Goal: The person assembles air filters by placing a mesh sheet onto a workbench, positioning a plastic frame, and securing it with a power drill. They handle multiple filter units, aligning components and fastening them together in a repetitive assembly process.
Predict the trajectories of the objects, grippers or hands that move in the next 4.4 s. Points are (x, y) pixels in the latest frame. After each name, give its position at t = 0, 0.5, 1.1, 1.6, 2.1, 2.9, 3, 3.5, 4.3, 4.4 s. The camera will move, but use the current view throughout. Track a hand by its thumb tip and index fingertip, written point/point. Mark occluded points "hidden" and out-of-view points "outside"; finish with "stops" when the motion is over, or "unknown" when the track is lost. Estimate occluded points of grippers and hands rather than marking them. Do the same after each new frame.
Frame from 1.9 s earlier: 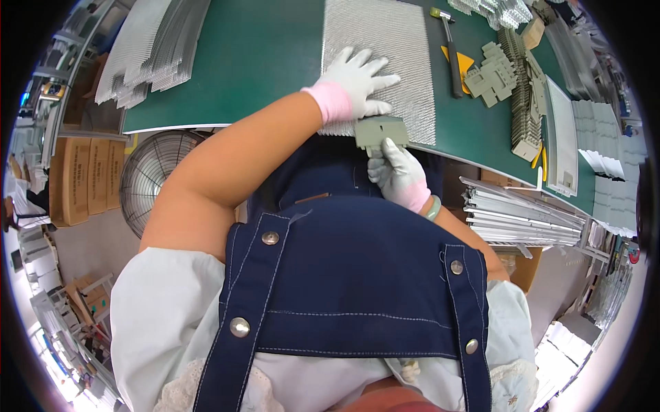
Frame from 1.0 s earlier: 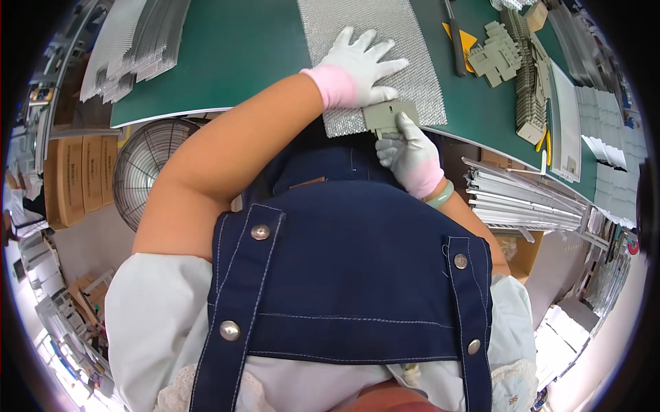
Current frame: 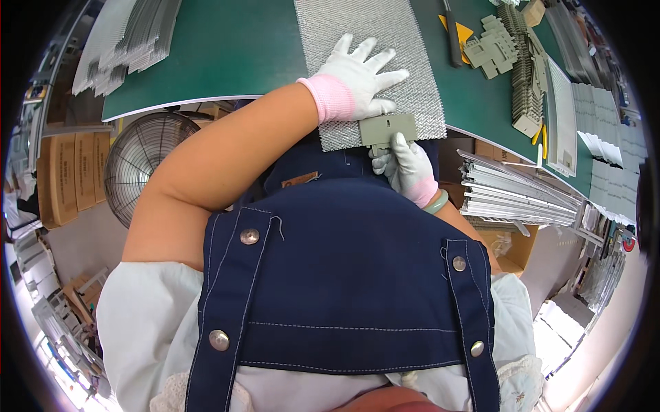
silver mesh sheet: (368, 59) (367, 56) (370, 46) (367, 34) (365, 37) stops
grey-green plastic latch plate: (388, 130) (386, 129) (386, 123) (366, 109) (335, 90) (368, 99) stops
bendable aluminium frame strip: hidden hidden hidden hidden hidden (503, 205) (495, 186) (420, 220) (359, 174) (359, 175)
right hand: (399, 132)/(377, 137) (396, 127)/(376, 134) (411, 144)/(409, 148) (409, 53)/(424, 55) (505, 176)/(509, 188) (502, 192)/(483, 186) (475, 171)/(451, 166) (538, 198)/(570, 183) (420, 120)/(446, 95) (420, 129)/(447, 110)

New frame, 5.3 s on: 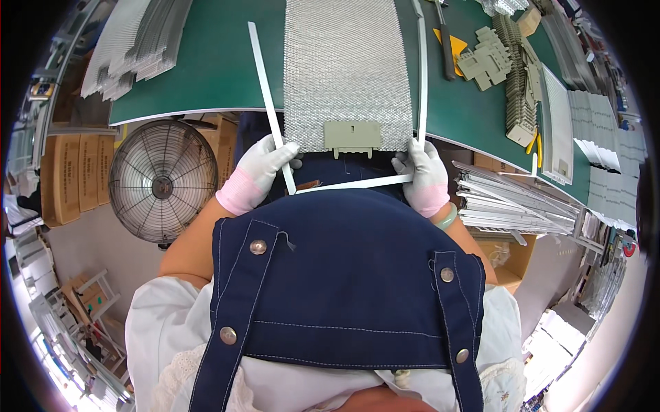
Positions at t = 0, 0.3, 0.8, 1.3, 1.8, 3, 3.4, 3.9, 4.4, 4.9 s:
silver mesh sheet: (345, 67) (350, 61) (349, 59) (355, 62) (356, 63) (347, 72) (350, 76) stops
bendable aluminium frame strip: (354, 184) (349, 177) (345, 172) (345, 166) (342, 165) (347, 165) (347, 165) (348, 163) (343, 166) (350, 166)
left hand: (296, 144)/(297, 145) (295, 131)/(299, 125) (298, 127)/(304, 121) (291, 132)/(298, 136) (287, 115)/(301, 111) (299, 123)/(301, 120) (304, 123)/(314, 121) (307, 123)/(324, 128) (303, 133)/(316, 137) (306, 128)/(315, 128)
right hand: (415, 138)/(408, 139) (409, 133)/(404, 134) (408, 128)/(405, 129) (409, 133)/(401, 130) (401, 139)/(392, 131) (403, 130)/(396, 123) (404, 128)/(395, 123) (402, 131)/(394, 128) (395, 151)/(383, 150) (413, 131)/(400, 127)

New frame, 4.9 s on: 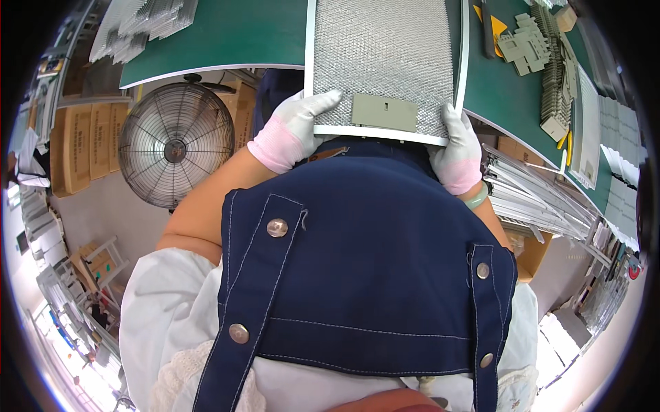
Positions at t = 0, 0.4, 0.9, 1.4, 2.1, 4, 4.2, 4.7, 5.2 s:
silver mesh sheet: (386, 45) (381, 52) (381, 48) (395, 12) outside outside (447, 90) (456, 123) (444, 111)
grey-green plastic latch plate: (384, 112) (370, 124) (375, 135) (371, 150) (372, 154) (506, 156) (520, 205) (540, 213) (540, 197)
bendable aluminium frame strip: (381, 134) (368, 146) (369, 155) (488, 99) (512, 76) (510, 175) (535, 215) (553, 227) (548, 215)
left hand: (335, 88)/(345, 90) (315, 85)/(314, 84) (322, 62)/(333, 64) outside outside outside (332, 123)/(333, 116) (550, 111)/(531, 77) (500, 64)/(483, 37)
right hand: (450, 105)/(436, 98) (431, 118)/(421, 120) (438, 119)/(421, 106) (446, 137)/(436, 103) (456, 142)/(444, 90) (562, 138)/(543, 95) (558, 162)/(539, 123) (566, 140)/(561, 121) (545, 97)/(559, 106)

